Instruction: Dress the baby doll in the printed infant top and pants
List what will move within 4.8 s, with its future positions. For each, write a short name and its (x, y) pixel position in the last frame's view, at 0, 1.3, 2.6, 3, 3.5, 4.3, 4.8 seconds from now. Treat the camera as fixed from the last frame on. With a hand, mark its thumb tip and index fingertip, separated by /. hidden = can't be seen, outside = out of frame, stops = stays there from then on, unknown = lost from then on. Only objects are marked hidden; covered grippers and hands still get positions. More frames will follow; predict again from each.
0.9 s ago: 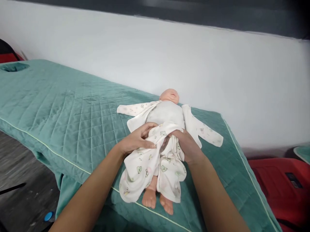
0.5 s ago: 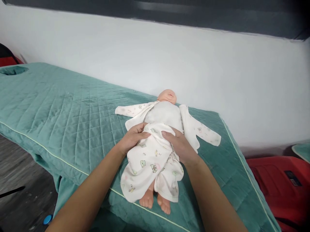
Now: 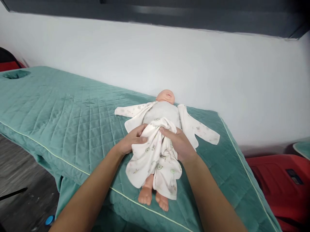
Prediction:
white printed infant pants: (156, 157) (158, 170) (155, 182) (155, 182) (155, 180) (151, 173) (154, 161)
baby doll with white cloth body: (161, 126) (161, 131) (161, 133) (161, 133) (160, 132) (161, 132) (161, 128)
left hand: (150, 138)/(155, 128) (150, 163)/(157, 154) (135, 191)/(134, 195) (137, 186)/(135, 192) (135, 177)/(135, 184) (135, 143)/(139, 144) (144, 126)/(146, 123)
right hand: (160, 128)/(156, 127) (155, 150)/(154, 149) (154, 161)/(157, 164) (153, 163)/(157, 162) (152, 163)/(154, 162) (149, 166)/(149, 156) (154, 148)/(154, 144)

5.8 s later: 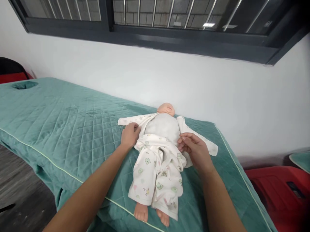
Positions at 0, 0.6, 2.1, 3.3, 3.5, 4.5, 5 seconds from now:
white printed infant pants: (158, 171) (158, 171) (157, 174) (159, 168) (159, 169) (160, 168) (162, 163)
left hand: (139, 127)/(138, 126) (129, 121)/(129, 123) (143, 140)/(144, 140) (149, 129)/(147, 130) (149, 130)/(147, 132) (145, 133)/(145, 132) (149, 130)/(152, 129)
right hand: (182, 136)/(180, 136) (187, 140)/(192, 139) (177, 154)/(177, 155) (181, 138)/(183, 140) (179, 144)/(180, 143) (180, 146)/(180, 143) (180, 141)/(178, 134)

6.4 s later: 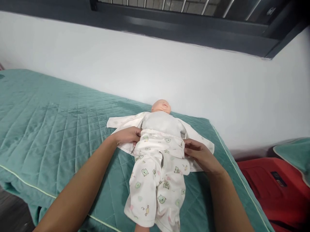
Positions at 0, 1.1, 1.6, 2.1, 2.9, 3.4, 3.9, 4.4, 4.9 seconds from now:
left hand: (142, 142)/(144, 144) (142, 141)/(146, 142) (143, 139)/(143, 141) (143, 139)/(144, 140) (147, 139)/(149, 136) (148, 137)/(150, 133) (142, 138)/(144, 138) (138, 130)/(141, 132) (156, 137)/(155, 132)
right hand: (183, 149)/(181, 145) (180, 146)/(178, 145) (179, 144)/(178, 146) (179, 144)/(178, 142) (177, 142)/(172, 136) (178, 141)/(174, 133) (177, 142)/(172, 137) (178, 139)/(176, 139) (177, 137)/(178, 139)

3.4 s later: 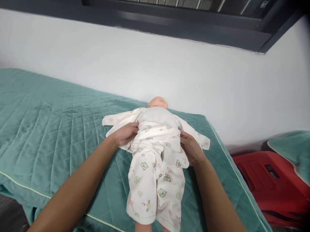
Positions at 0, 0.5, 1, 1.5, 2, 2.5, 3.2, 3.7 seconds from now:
white printed infant pants: (157, 169) (156, 170) (156, 170) (155, 171) (154, 170) (155, 163) (156, 163) (156, 165)
left hand: (144, 134)/(147, 130) (138, 135)/(140, 135) (134, 127)/(137, 129) (152, 133)/(151, 129) (153, 128)/(148, 131) (149, 114)/(144, 116) (141, 122)/(139, 124) (138, 120)/(138, 122)
right hand: (174, 137)/(170, 129) (173, 138)/(169, 133) (174, 135)/(172, 135) (173, 133)/(174, 134) (164, 139)/(166, 133) (168, 123)/(168, 130) (173, 124)/(175, 127) (174, 131)/(174, 130)

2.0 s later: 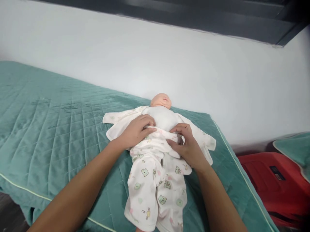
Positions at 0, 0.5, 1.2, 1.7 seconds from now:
white printed infant pants: (158, 173) (158, 164) stops
left hand: (157, 128)/(152, 130) (152, 112)/(147, 115) (144, 120)/(142, 122) (140, 118)/(140, 120)
right hand: (168, 139)/(171, 133) (173, 123)/(173, 130) (178, 123)/(179, 126) (179, 130)/(178, 129)

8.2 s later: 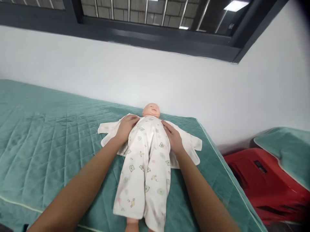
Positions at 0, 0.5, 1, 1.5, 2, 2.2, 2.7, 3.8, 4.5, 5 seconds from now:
white printed infant pants: (146, 166) (145, 177) (144, 174) (143, 180) (145, 172) (144, 179) (144, 178) (145, 170) (149, 160) (146, 164)
left hand: (137, 123)/(141, 120) (116, 200)/(125, 188) (116, 221)/(122, 218) outside/(142, 224) (142, 225)/(147, 225) outside outside/(127, 221) (128, 166)/(134, 160) (145, 151)/(146, 142) (131, 151)/(134, 153)
right hand: (164, 127)/(161, 122) (154, 214)/(148, 195) (138, 219)/(132, 218) outside/(156, 226) (164, 229)/(159, 227) outside outside (164, 171)/(159, 166) (161, 165)/(156, 160) (165, 164)/(163, 165)

